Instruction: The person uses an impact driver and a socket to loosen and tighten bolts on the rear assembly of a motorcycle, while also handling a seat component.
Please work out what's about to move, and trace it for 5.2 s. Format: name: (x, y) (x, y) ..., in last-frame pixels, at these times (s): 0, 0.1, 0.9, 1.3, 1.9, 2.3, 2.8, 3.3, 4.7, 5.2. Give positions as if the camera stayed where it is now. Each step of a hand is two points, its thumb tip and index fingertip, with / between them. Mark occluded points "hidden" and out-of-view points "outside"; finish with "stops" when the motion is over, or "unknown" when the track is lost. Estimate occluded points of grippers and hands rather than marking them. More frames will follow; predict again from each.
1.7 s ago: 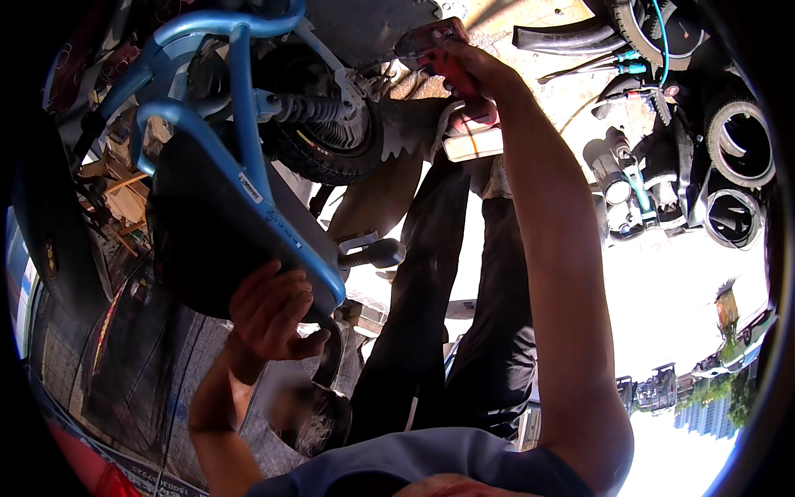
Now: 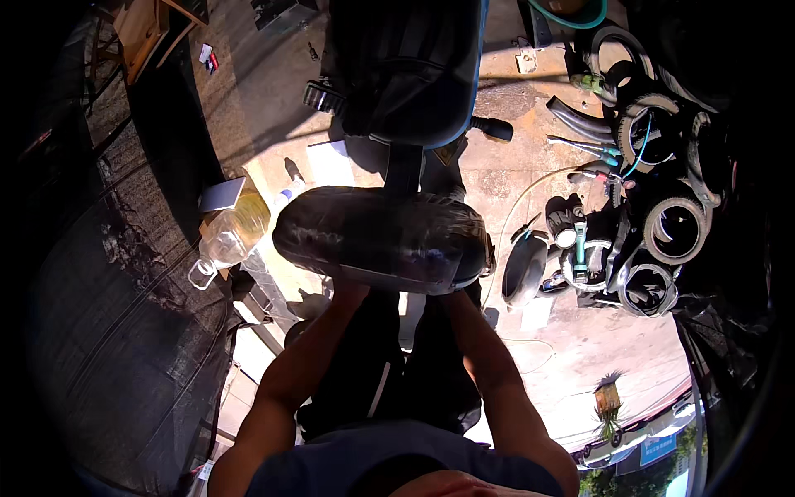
red cordless impact driver: hidden hidden (320, 197) (361, 144) (341, 137) (371, 140) (352, 138) stops
left hand: (359, 258)/(360, 247) (375, 279)/(374, 266) (340, 63)/(337, 56) (425, 10)/(425, 3) outside (432, 1)/(441, 0) (430, 2)/(435, 1) (422, 2)/(428, 2) (433, 6)/(434, 8) (415, 27)/(420, 24)
right hand: (430, 252)/(437, 233) (422, 266)/(429, 250) (373, 200)/(372, 187) (431, 163)/(436, 154) (407, 157)/(416, 154) (413, 169)/(412, 155) (477, 132)/(485, 118) (458, 157)/(472, 147) (462, 140)/(471, 115) (470, 116)/(477, 92)

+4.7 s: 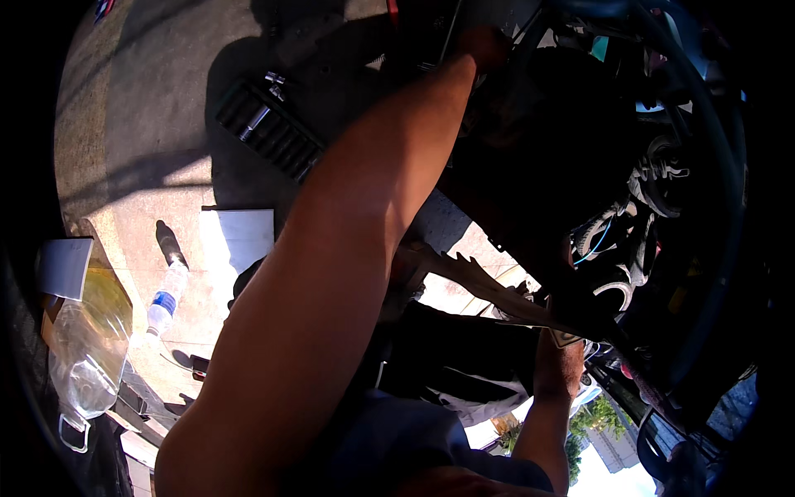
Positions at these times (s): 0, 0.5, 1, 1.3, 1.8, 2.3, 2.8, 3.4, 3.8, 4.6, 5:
left hand: (513, 49)/(502, 48) (504, 70)/(497, 65) (491, 86)/(477, 78) (489, 86)/(474, 86) (493, 81)/(472, 95) (480, 122)/(477, 87) (484, 126)/(477, 95) (487, 119)/(478, 102) (503, 104)/(493, 99) (494, 91)/(479, 78) (179, 97)/(182, 97)
right hand: (535, 279)/(550, 244) (548, 244)/(553, 208) (561, 157)/(555, 147) (562, 153)/(555, 142) (540, 214)/(553, 200) (533, 233)/(550, 221) unknown

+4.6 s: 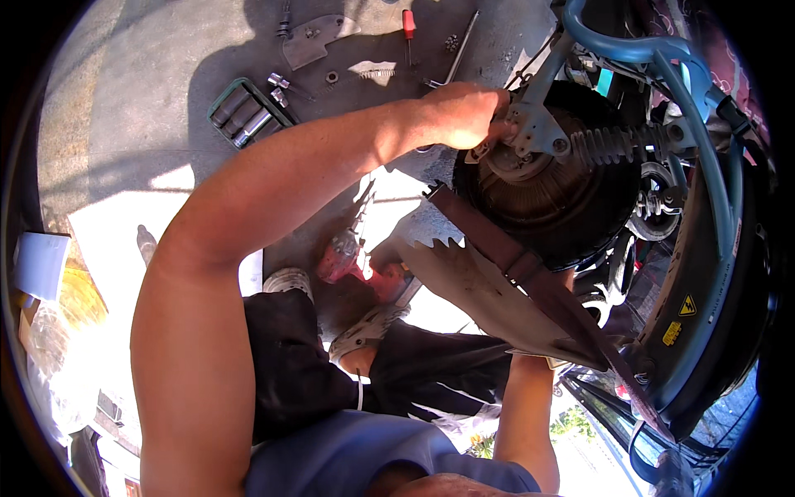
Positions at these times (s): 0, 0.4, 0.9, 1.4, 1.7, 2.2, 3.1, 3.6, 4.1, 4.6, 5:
red cordless impact driver: (355, 265) (355, 265) (360, 266) (363, 308) (360, 312) (389, 318) (355, 256) (371, 269) (348, 232) (356, 105) (371, 88)
chrome deep socket: (253, 127) (253, 127) (253, 127) (253, 127) (253, 127) (253, 127) (287, 192) (303, 213) (305, 160) (464, 100) (482, 103)
thin driver bit: (367, 201) (367, 201) (367, 201) (323, 234) (292, 259) hidden hidden hidden (212, 222) hidden hidden
left hand: (509, 123)/(494, 107) (179, 87)/(182, 87) (320, 245)/(335, 224) (325, 280)/(337, 268) (287, 236)/(289, 224) (240, 176)/(229, 167) (259, 175)/(273, 163) (282, 187)/(295, 183) (302, 171)/(304, 143) (390, 115)/(389, 115) (413, 101)/(409, 102)

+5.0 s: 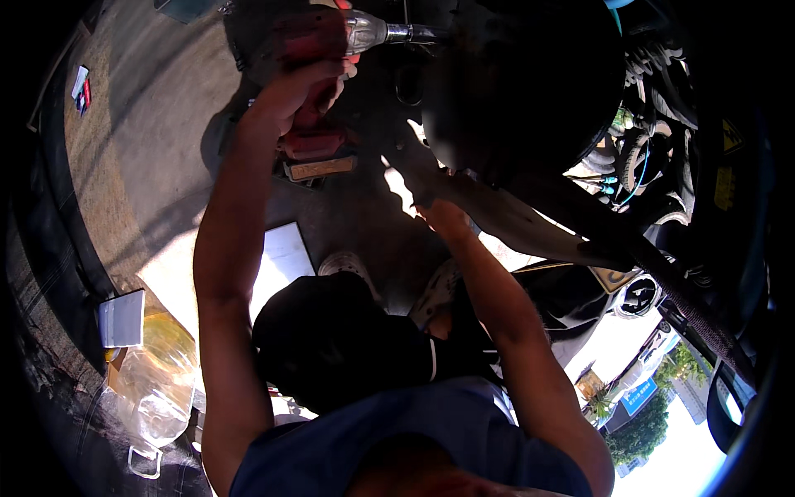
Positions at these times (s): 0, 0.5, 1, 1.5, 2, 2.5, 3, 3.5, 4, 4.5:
red cordless impact driver: (317, 75) (327, 71) (321, 76) (319, 80) (320, 83) (319, 81) (321, 75) (334, 67) (331, 66) (271, 85)
left hand: (344, 66)/(349, 68) (348, 53)/(357, 62) (360, 62)/(358, 76) (361, 54)/(360, 63) (361, 59)/(356, 68) (361, 58)/(353, 71) (375, 51)/(361, 70) (372, 52)/(357, 74) (375, 51)/(363, 70) (301, 92)/(287, 78)
right hand: (417, 208)/(429, 180) (406, 207)/(413, 191) (406, 206)/(418, 184) (404, 208)/(422, 179) (407, 207)/(427, 177) (422, 193)/(441, 173) (526, 150)/(503, 135) (469, 197)/(458, 195) (443, 208)/(431, 207) (338, 209)/(356, 140)

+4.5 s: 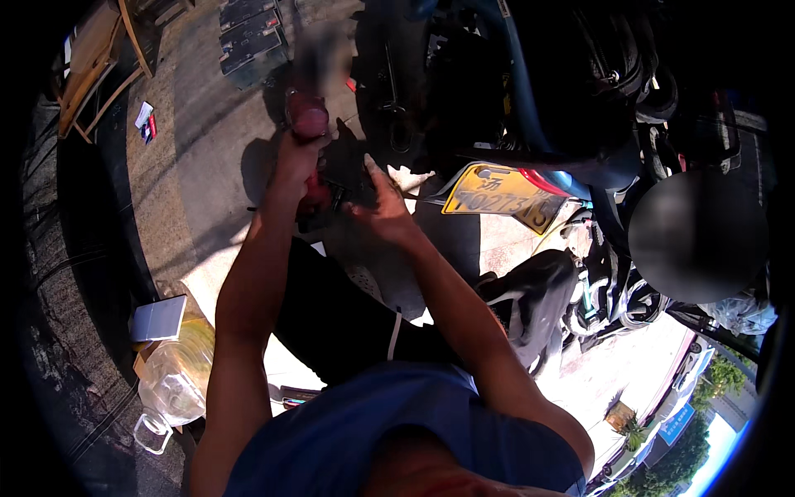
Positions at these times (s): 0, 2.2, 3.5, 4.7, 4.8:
red cordless impact driver: (308, 134) (506, 125) (500, 124) (515, 118) (501, 121)
left hand: (326, 138)/(317, 131) outside outside (676, 44)/(666, 11) (667, 42)/(656, 8)
right hand: (349, 208)/(359, 167) (495, 135)/(502, 130) (492, 133)/(499, 131) (509, 118)/(505, 108) (506, 121)/(504, 113)

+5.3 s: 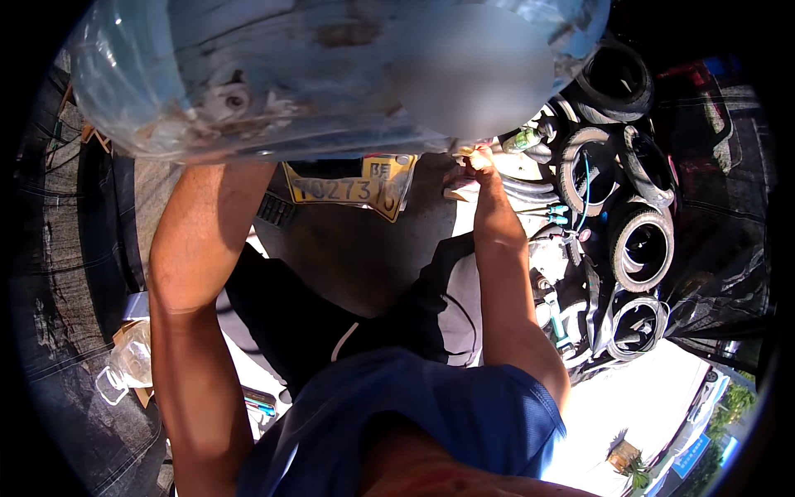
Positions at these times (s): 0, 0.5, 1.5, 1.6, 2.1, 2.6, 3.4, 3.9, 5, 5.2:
red cordless impact driver: (465, 171) (428, 253) (268, 140) (274, 142) (277, 143) (282, 141) (281, 143) (280, 142) (188, 161) (162, 161)
chrome deep socket: hidden hidden (300, 126) (302, 127) (312, 127) (320, 126) (314, 125) (315, 126) hidden hidden
left hand: outside (228, 43)/(230, 36) (281, 140)/(277, 146) (286, 142)/(282, 150) (286, 145)/(290, 149) (293, 142)/(298, 143) (296, 147)/(297, 146) (290, 140)/(297, 143) (198, 155)/(199, 146) (172, 146)/(176, 144)
right hand: (460, 180)/(468, 169) (449, 279)/(452, 269) (277, 172)/(299, 156) (283, 182)/(308, 170) (280, 184)/(302, 183) (287, 179)/(293, 177) (281, 193)/(291, 175) (277, 188)/(294, 182) (260, 137)/(269, 133) (270, 180)/(281, 176)

